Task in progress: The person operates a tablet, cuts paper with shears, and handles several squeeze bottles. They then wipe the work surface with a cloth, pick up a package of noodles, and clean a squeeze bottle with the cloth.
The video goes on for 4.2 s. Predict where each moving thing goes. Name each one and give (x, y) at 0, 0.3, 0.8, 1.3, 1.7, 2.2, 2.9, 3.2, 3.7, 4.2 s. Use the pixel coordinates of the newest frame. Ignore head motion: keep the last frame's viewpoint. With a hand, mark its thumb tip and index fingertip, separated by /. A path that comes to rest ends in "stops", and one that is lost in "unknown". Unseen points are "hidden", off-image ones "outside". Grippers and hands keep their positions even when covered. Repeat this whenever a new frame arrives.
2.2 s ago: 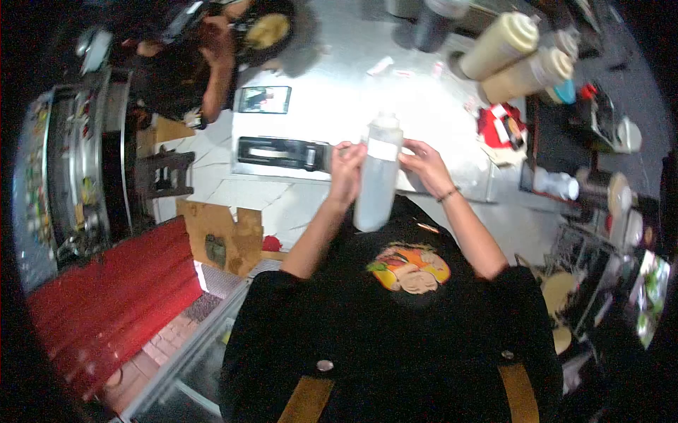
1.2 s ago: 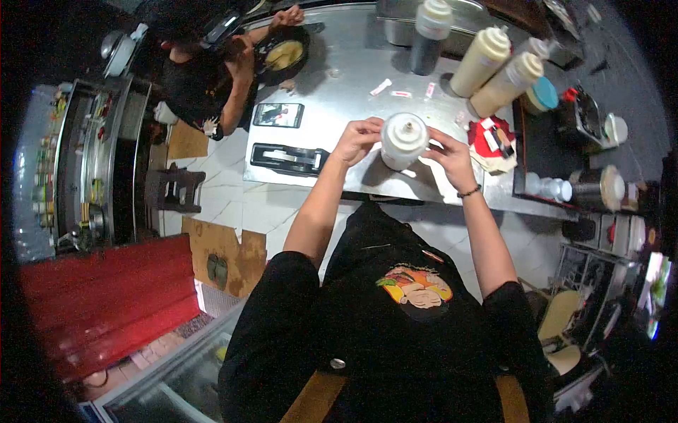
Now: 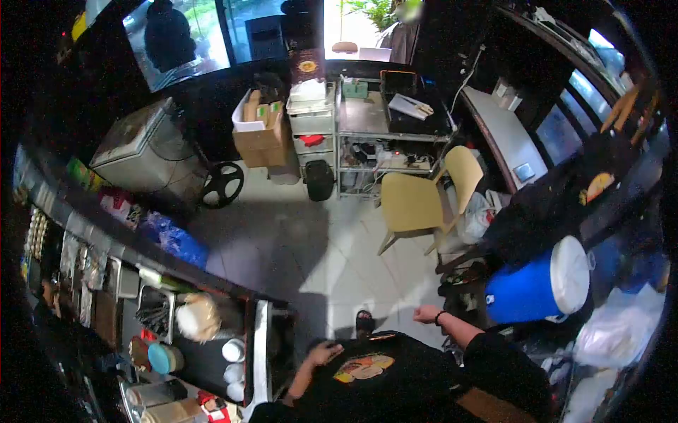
left hand: (342, 348)/(336, 344) (330, 265)/(324, 265) (323, 128)/(315, 126) (342, 102)/(335, 100) stops
right hand: (413, 321)/(416, 319) (409, 251)/(410, 250) (409, 153)/(410, 154) (414, 86)/(416, 85) (416, 91)/(417, 87) (417, 92)/(418, 89) (413, 88)/(417, 88) (408, 91)/(418, 87) (408, 92)/(419, 88) (404, 81)/(419, 80)

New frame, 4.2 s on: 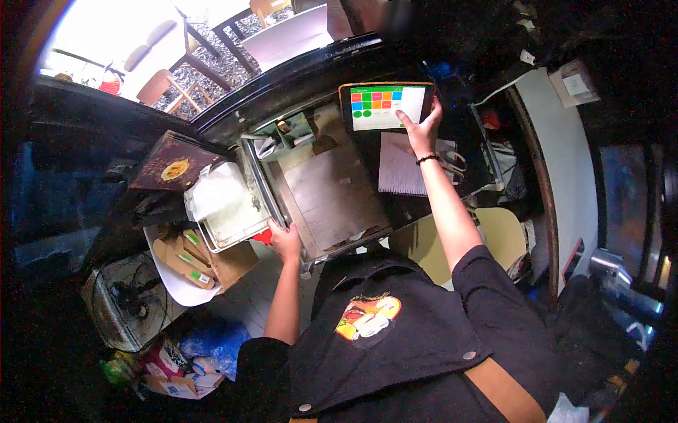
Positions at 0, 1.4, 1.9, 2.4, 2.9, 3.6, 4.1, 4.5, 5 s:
metal shears: (447, 162) (447, 162) (447, 162) (436, 160) (434, 160) (438, 187) (452, 188) (436, 197) (420, 204)
spiral notebook: (408, 165) (408, 165) (408, 165) (408, 165) (408, 165) (414, 163) (356, 186) (307, 198) (305, 196)
left hand: (292, 225)/(272, 218) (293, 226)/(272, 218) (292, 225)/(272, 218) (292, 226)/(271, 220) (291, 224)/(274, 211) (389, 187)/(375, 192) (316, 189)/(309, 182) (323, 206)/(311, 180) (317, 202)/(288, 200)
right hand: (398, 112)/(433, 97) (361, 100)/(388, 81) (435, 125)/(456, 111) (456, 162)/(470, 155) (451, 177)/(455, 161) (447, 211)/(452, 200) (450, 210)/(459, 200) (438, 221)/(447, 210) (425, 230)/(434, 217)

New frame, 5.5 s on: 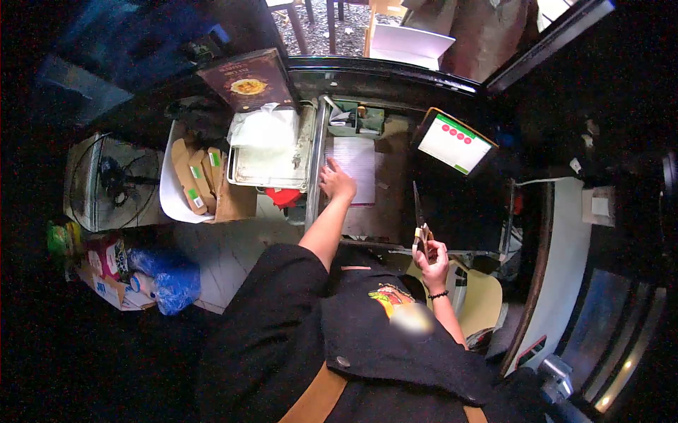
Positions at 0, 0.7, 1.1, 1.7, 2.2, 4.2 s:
tablet in orange case: (454, 144) (454, 144) (454, 144) (454, 144) (454, 144) (455, 165)
metal shears: (421, 226) (322, 213) (474, 305) (541, 336) stops
left hand: (354, 178)/(327, 157) (315, 227)/(322, 210) (332, 232)/(338, 224) (400, 337)/(391, 336) (364, 314)/(361, 307) (419, 165)/(420, 160)
right hand: (418, 252)/(428, 244) (323, 234)/(335, 224) (463, 314)/(465, 311) (540, 337)/(537, 343) (508, 326)/(512, 324) (384, 314)/(383, 314)

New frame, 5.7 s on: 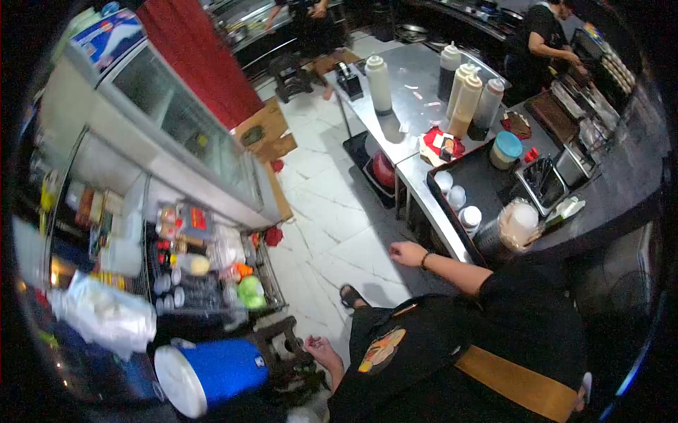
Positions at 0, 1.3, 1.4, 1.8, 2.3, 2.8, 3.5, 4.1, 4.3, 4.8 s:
squeeze bottle of tan sauce: (465, 106) (461, 96) (463, 95) (433, 61) (422, 49) (429, 65) (381, 41) (359, 45) (354, 41) (342, 40)
left hand: (324, 338)/(310, 336) (326, 125)/(325, 116) (326, 117)/(324, 109) (340, 106)/(341, 97) (344, 118)/(349, 113) (345, 119)/(350, 113) (332, 96)/(333, 92) (356, 42)/(358, 45) (353, 38)/(355, 39) (343, 32)/(349, 33)
right hand: (393, 258)/(392, 252) (452, 103)/(471, 106) (457, 102)/(473, 103) (426, 72)/(444, 74) (409, 59)/(435, 63) (415, 74)/(440, 79) (374, 62)/(388, 57) (350, 78)/(369, 73) (344, 70)/(362, 69) (333, 68)/(355, 69)

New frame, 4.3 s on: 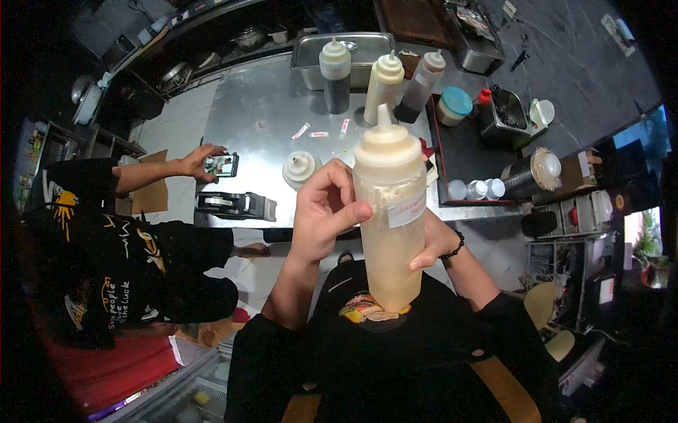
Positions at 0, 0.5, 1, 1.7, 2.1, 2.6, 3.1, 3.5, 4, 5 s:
squeeze bottle of tan sauce: (391, 215) (368, 230) (393, 193) (451, 178) (443, 186) (467, 144) (478, 85) (459, 84) (457, 84) (464, 78)
jar with blue lid: (453, 106) (453, 106) (453, 106) (466, 107) (464, 85) (491, 76) (495, 80) stops
small shaker bottle with red cap: (480, 103) (480, 103) (480, 103) (480, 103) (480, 103) (480, 103) (482, 101) (478, 100) (477, 60) (484, 68)
left hand: (369, 206)/(345, 197) (333, 219)/(315, 198) (393, 216)/(370, 174) (479, 193)/(444, 165) (467, 198)/(431, 173) (485, 158)/(460, 118) (495, 94)/(476, 67) (471, 92)/(458, 65) (469, 106)/(441, 79) (478, 98)/(459, 74)
right hand: (412, 266)/(375, 219) (387, 283)/(354, 227) (404, 247)/(400, 190) (452, 111)/(454, 82) (461, 92)/(457, 65) (484, 79)/(494, 67) (492, 88)/(487, 76) (488, 84)/(487, 78) (484, 49)/(488, 53) (497, 49)/(501, 49)

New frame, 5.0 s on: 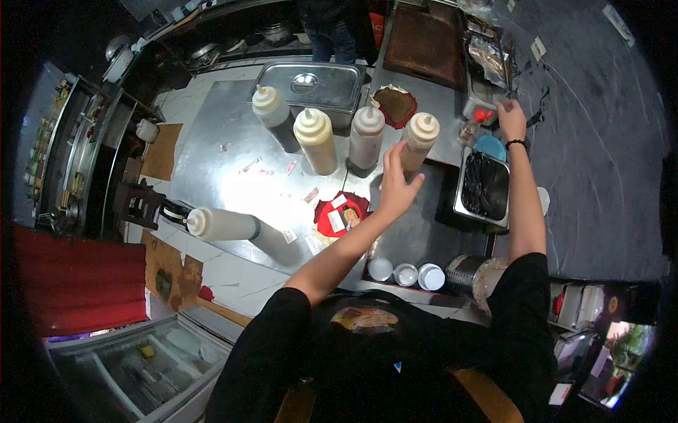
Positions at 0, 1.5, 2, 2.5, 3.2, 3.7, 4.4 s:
translucent white squeeze bottle: (224, 224) (224, 225) (219, 222) (340, 228) (406, 216) (405, 181) (409, 179)
squeeze bottle of dark sauce: (364, 142) (397, 208) (436, 187) (444, 156) (451, 154) stops
squeeze bottle of pale yellow sauce: (316, 142) (316, 142) (316, 142) (316, 142) (316, 142) (316, 142) (335, 198)
left hand: (422, 178)/(403, 142) (244, 237)/(228, 223) (244, 237)/(221, 217) (346, 261)/(338, 227) (387, 244)/(373, 209) (325, 166)/(288, 139) (338, 221)/(324, 185)
right hand: (498, 103)/(507, 103) (377, 228)/(408, 196) (420, 200)/(454, 190) (430, 178)/(454, 168) (384, 245)/(418, 215) (388, 201)/(421, 179) (333, 240)/(376, 217)

